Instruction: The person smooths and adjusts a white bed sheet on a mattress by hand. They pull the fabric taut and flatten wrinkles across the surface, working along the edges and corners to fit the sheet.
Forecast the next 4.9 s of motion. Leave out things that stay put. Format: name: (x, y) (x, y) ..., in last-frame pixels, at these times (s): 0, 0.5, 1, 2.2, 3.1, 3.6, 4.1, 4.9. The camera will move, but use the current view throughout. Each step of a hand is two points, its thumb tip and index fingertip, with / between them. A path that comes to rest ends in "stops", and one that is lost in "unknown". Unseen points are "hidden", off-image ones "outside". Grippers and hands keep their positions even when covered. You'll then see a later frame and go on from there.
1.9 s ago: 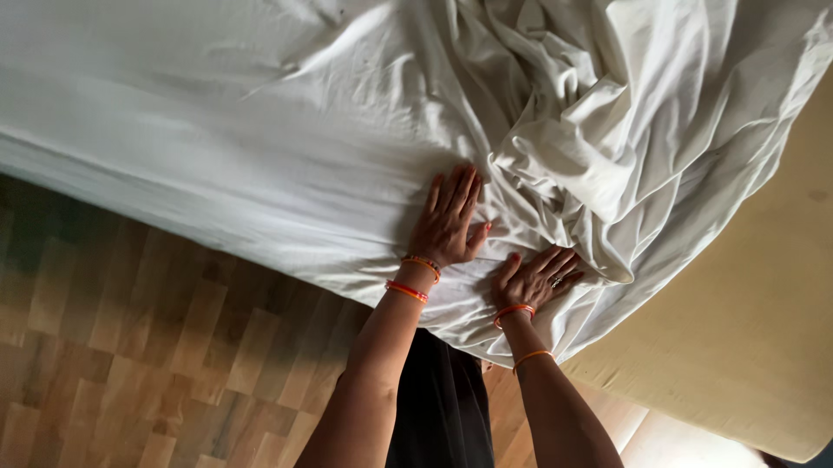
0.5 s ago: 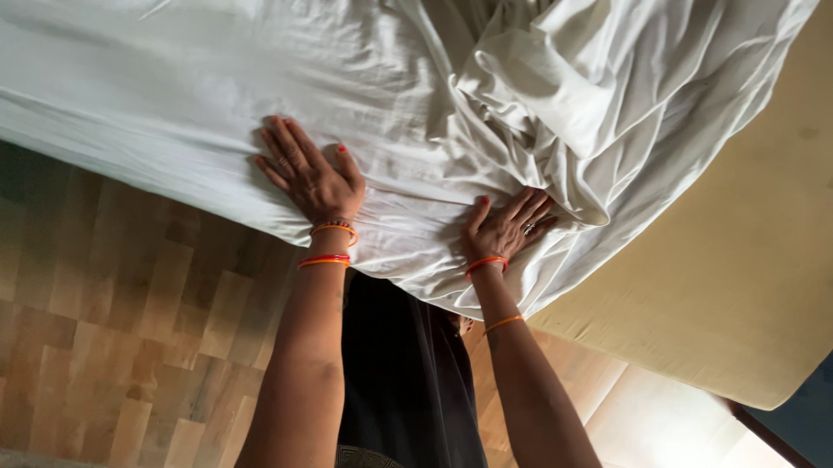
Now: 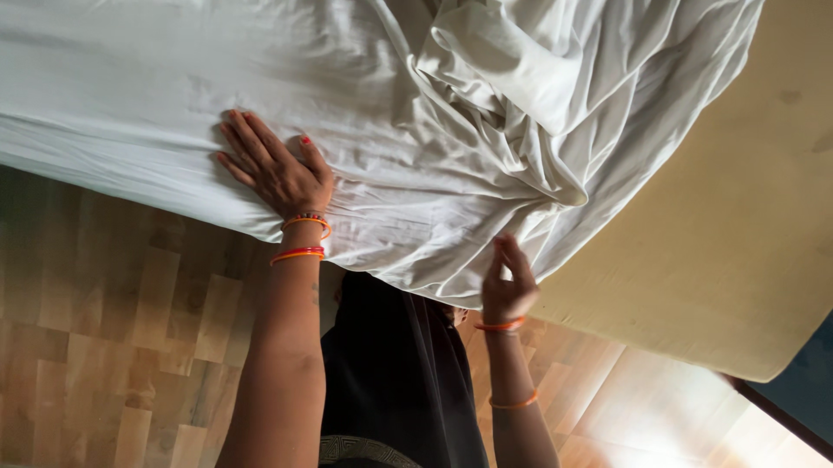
white bed sheet: (377, 110) (382, 119) (381, 120) (381, 114) (381, 137) (378, 142) (374, 135) (367, 117)
left hand: (303, 136)/(244, 110) (305, 136)/(246, 111) (304, 136)/(246, 110) (303, 137)/(245, 111) (485, 317)/(489, 301) (498, 317)/(495, 309) (479, 335)/(481, 324) (452, 266)/(448, 224)
right hand: (499, 247)/(504, 237) (529, 250)/(537, 256) (525, 251)/(532, 253) (503, 237)/(534, 200) (504, 235)/(533, 199) (509, 233)/(534, 199) (492, 235)/(532, 203) (492, 235)/(534, 203)

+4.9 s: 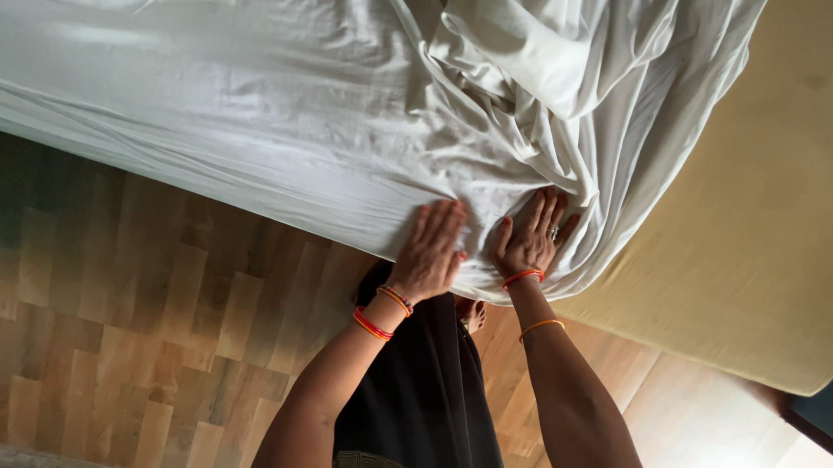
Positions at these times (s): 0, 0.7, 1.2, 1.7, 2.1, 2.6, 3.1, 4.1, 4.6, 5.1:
white bed sheet: (384, 104) (389, 98) (397, 104) (414, 113) (418, 115) (414, 121) (411, 122) (463, 122) (466, 111) (465, 108)
left hand: (465, 250)/(460, 207) (403, 165)/(360, 123) (496, 194)/(469, 147) stops
right hand: (506, 221)/(548, 189) (505, 220)/(547, 188) (505, 222)/(548, 192) (579, 227)/(579, 213) (624, 213)/(634, 212) (559, 223)/(557, 213) (597, 181)/(594, 182) (587, 247)/(611, 217) (624, 230)/(659, 207) (625, 229)/(667, 209)

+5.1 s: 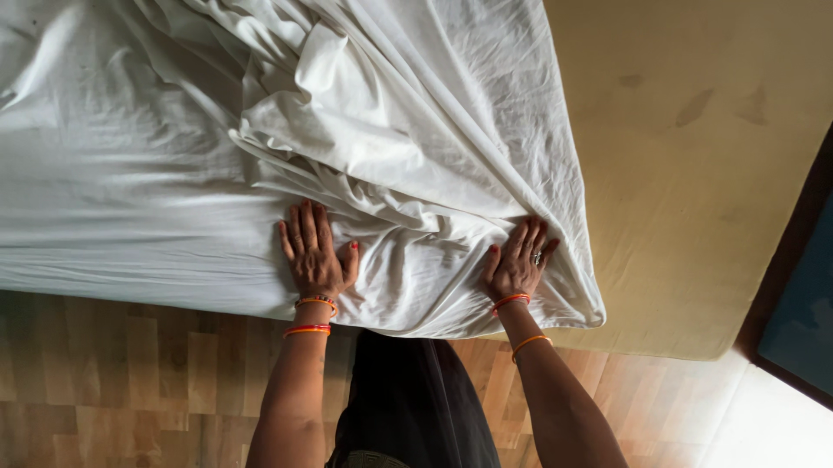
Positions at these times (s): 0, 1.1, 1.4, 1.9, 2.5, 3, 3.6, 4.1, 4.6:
white bed sheet: (306, 169) (295, 186) (309, 195) (337, 203) (373, 221) (393, 233) (399, 219) (381, 214) (370, 227)
left hand: (354, 240)/(316, 202) (351, 241)/(314, 203) (350, 242)/(313, 206) (430, 257)/(388, 231) (431, 256)/(390, 230) (431, 254)/(390, 230) (428, 254)/(389, 228) (429, 254)/(388, 228) (428, 263)/(395, 243)
right hand: (494, 245)/(530, 219) (493, 244)/(528, 217) (492, 242)/(527, 215) (491, 244)/(527, 215) (494, 252)/(521, 221) (518, 332)/(513, 327) (514, 320)/(511, 310) (512, 310)/(505, 304) (506, 304)/(514, 299)

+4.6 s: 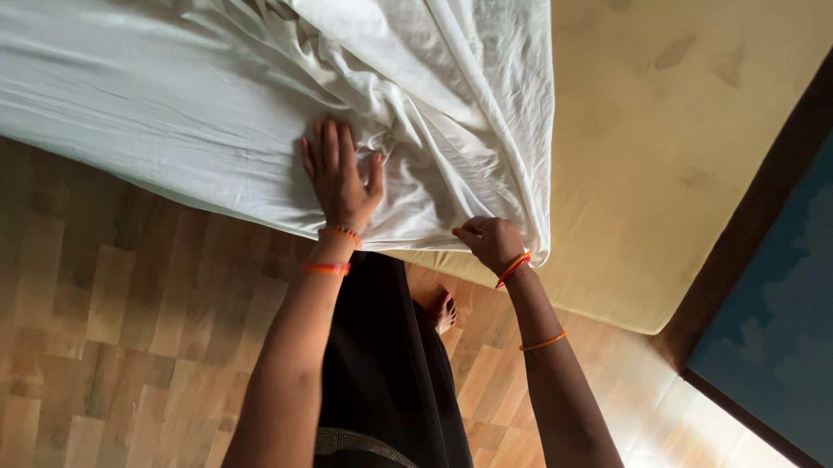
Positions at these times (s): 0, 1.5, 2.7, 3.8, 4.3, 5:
white bed sheet: (319, 104) (326, 127) (320, 124) (322, 122) (318, 115) (324, 114)
left hand: (377, 156)/(343, 122) (411, 294)/(419, 291) (361, 248)/(364, 242) (373, 254)/(364, 255) (321, 245)/(321, 239) (331, 233)/(331, 226)
right hand: (454, 232)/(464, 232) (473, 298)/(464, 298) (495, 171)/(503, 177) (520, 211)/(537, 188) (470, 209)/(501, 178) (497, 222)/(516, 191)

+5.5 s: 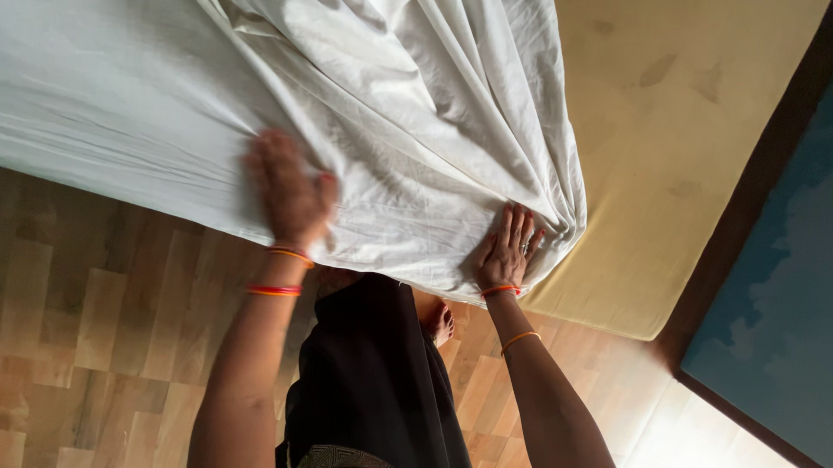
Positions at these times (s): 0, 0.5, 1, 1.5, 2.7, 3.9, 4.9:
white bed sheet: (325, 130) (318, 120) (317, 112) (347, 112) (360, 96) (346, 86) (377, 110)
left hand: (324, 168)/(278, 130) (346, 149)/(300, 120) (346, 151)/(297, 118) (343, 146)/(298, 114) (345, 145)/(298, 115) (344, 146)/(299, 115) (461, 201)/(421, 171)
right hand: (492, 238)/(512, 205) (500, 224)/(512, 205) (495, 123)/(501, 133) (621, 142)/(626, 147) (496, 195)/(526, 162) stops

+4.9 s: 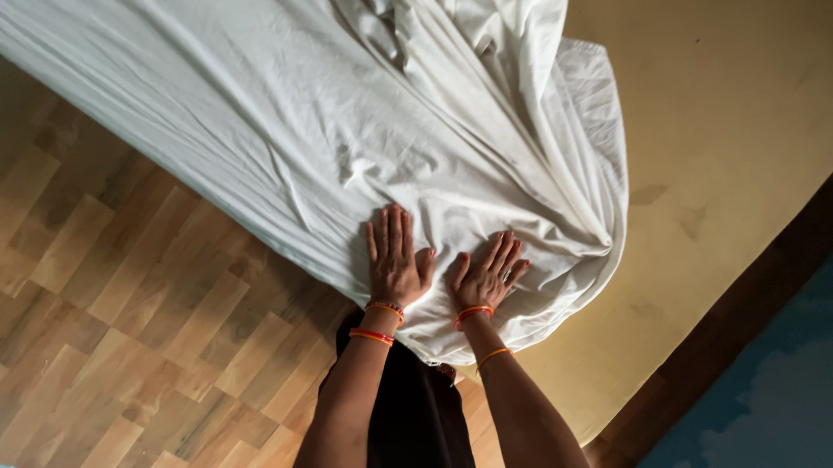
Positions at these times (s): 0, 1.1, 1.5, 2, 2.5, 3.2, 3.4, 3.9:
white bed sheet: (384, 143) (391, 147) (394, 163) (399, 170) (398, 175) (397, 176) (399, 175) (404, 184)
right hand: (465, 254)/(504, 232) (464, 253)/(503, 232) (479, 299)/(487, 299) (448, 360)/(445, 345) (445, 386)/(446, 379) (445, 393)/(447, 386) (459, 379)/(458, 363) (465, 365)/(463, 355)

